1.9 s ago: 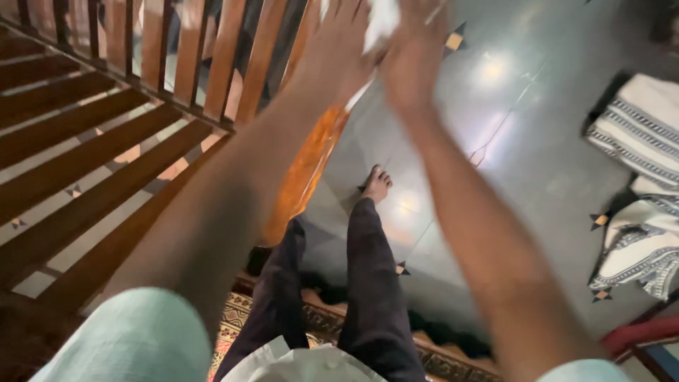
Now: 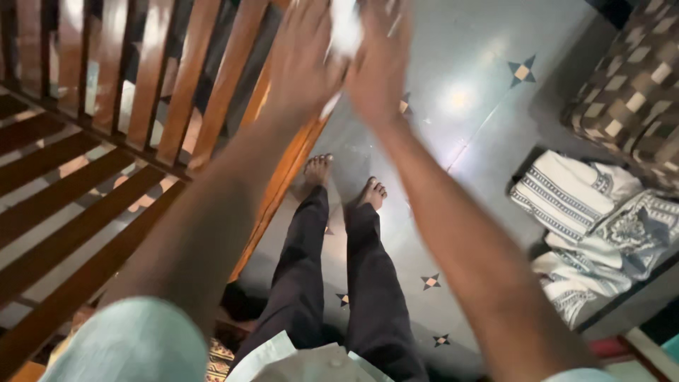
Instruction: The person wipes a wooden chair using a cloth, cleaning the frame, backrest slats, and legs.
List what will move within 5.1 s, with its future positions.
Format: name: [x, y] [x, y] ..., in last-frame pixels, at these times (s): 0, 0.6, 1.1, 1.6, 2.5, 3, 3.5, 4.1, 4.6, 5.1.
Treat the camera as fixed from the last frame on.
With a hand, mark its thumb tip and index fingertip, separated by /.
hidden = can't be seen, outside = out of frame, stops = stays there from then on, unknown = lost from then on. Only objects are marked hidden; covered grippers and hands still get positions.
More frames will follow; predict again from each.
white cleaning cloth: [344, 32] [246, 112] [295, 74] [353, 30] [264, 120] [289, 108] [313, 96] [251, 163] [285, 126] [321, 86]
left hand: [330, 81]/[319, 35] [285, 151]/[248, 123] unknown
right hand: [345, 75]/[347, 32] [278, 137]/[261, 118] unknown

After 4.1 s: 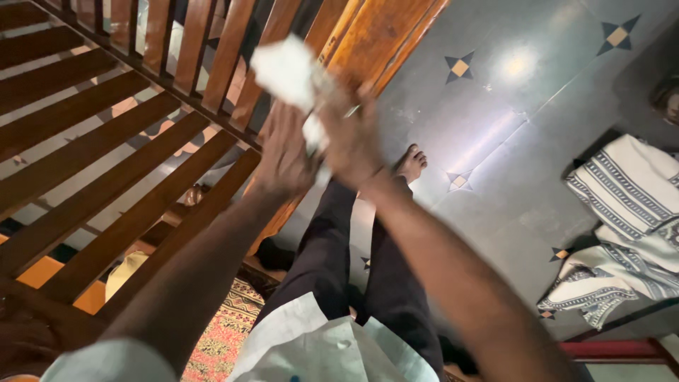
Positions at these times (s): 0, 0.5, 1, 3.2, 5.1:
white cleaning cloth: [295, 87] [341, 49] [393, 7] [369, 12] [377, 60]

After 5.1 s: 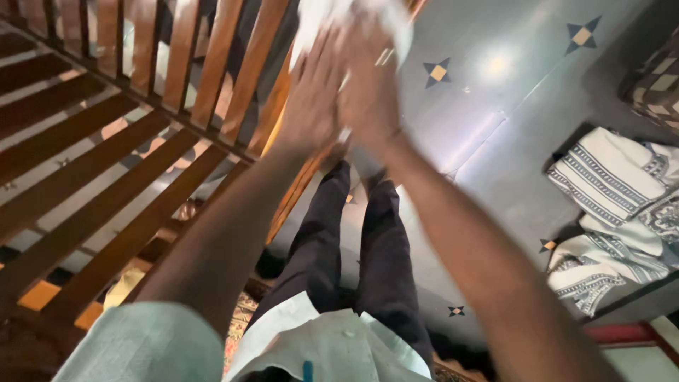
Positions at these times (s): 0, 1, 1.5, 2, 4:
white cleaning cloth: [350, 27] hidden hidden [337, 70] [385, 41]

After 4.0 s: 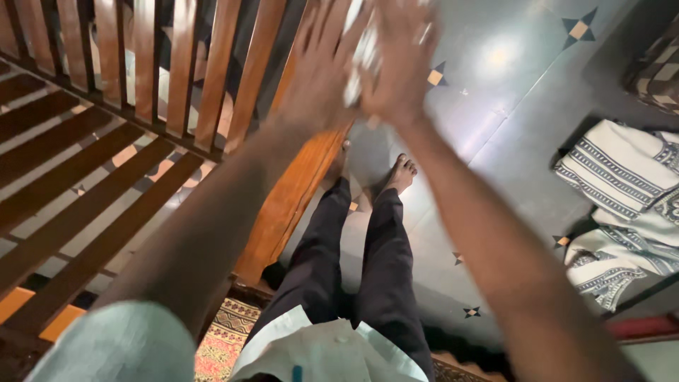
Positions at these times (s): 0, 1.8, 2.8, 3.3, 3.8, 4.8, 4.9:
white cleaning cloth: [364, 48] [331, 66] [340, 90] [357, 72] [375, 52] [570, 102] [558, 106]
left hand: [366, 105]/[361, 24] [338, 87]/[326, 36] [340, 91]/[324, 35] unknown

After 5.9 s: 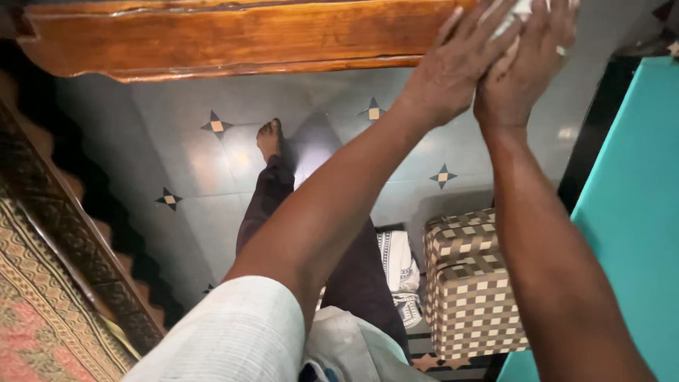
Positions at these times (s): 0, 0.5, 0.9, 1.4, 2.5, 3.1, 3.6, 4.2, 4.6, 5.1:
white cleaning cloth: [515, 19] [212, 44] [174, 40] outside [441, 25] [189, 55] [394, 20] [359, 35] [167, 48] [502, 14]
left hand: [488, 65]/[513, 22] [207, 89]/[193, 46] [191, 83]/[158, 41] [485, 57]/[514, 11] [425, 75]/[448, 27] [193, 102]/[177, 56] [377, 80]/[387, 27] [331, 91]/[342, 53] [187, 107]/[163, 49] [527, 59]/outside
right hand: [510, 36]/outside [206, 85]/[197, 39] [196, 80]/[160, 34] [476, 51]/[506, 10] [443, 74]/[444, 32] [189, 79]/[173, 46] [379, 45]/[398, 16] [343, 59]/[355, 22] [151, 50]/[145, 30] outside

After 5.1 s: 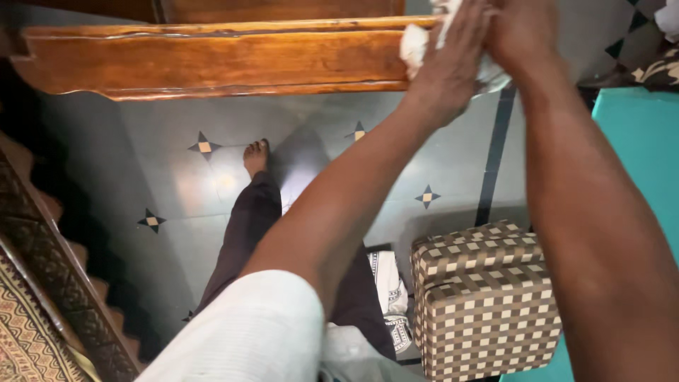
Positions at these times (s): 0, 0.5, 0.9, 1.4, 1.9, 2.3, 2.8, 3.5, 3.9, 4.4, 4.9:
white cleaning cloth: [456, 45] [366, 77] [237, 81] [114, 85] [222, 81] [299, 77] [388, 66] [472, 69] [497, 67] [514, 66] [486, 76]
left hand: [478, 85]/[482, 11] [336, 116]/[363, 78] [225, 131]/[220, 82] [106, 137]/[93, 88] [219, 125]/[203, 70] [283, 121]/[277, 68] [358, 109]/[370, 57] [426, 102]/[451, 53] [458, 99]/[486, 54] [495, 100]/[526, 55] [443, 109]/[473, 64]
right hand: [486, 15]/[486, 8] [371, 98]/[378, 57] [237, 90]/[231, 50] [89, 89]/[73, 48] [208, 81]/[199, 43] [284, 81]/[281, 43] [369, 69]/[377, 31] [457, 64]/[471, 33] [494, 64]/[506, 40] [529, 72]/[537, 45] [473, 90]/[491, 54]

